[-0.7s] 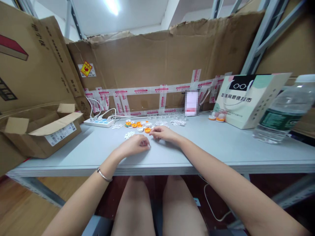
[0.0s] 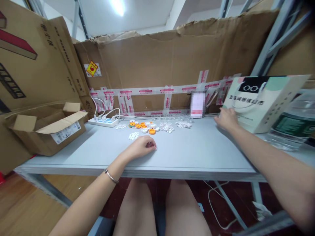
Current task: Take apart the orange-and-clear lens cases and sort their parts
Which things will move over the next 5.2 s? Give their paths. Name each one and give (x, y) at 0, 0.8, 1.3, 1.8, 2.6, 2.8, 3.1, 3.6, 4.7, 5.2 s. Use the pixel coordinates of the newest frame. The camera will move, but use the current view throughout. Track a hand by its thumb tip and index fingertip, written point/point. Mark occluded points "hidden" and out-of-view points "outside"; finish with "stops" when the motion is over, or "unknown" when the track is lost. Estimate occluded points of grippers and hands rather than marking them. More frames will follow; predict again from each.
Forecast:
orange-and-clear lens case: (213, 125) (203, 130) (156, 145) (155, 143) (154, 141) (153, 144) (153, 144) (152, 144) (150, 146) (150, 144)
clear lens case cover: hidden hidden hidden hidden hidden hidden hidden (155, 142) (176, 113) (175, 119)
left hand: (155, 148)/(156, 150) (128, 127)/(128, 129) (119, 129)/(119, 129) (121, 126)/(120, 122) (160, 147)/(155, 143) (159, 150)/(153, 148) stops
right hand: (216, 118)/(217, 114) (197, 131)/(196, 126) (158, 148)/(155, 140) (158, 149)/(157, 140) (155, 145)/(159, 142) (154, 148)/(157, 143) (154, 147)/(156, 143) (152, 149)/(159, 144) (174, 114)/(177, 111) (171, 117)/(177, 112)

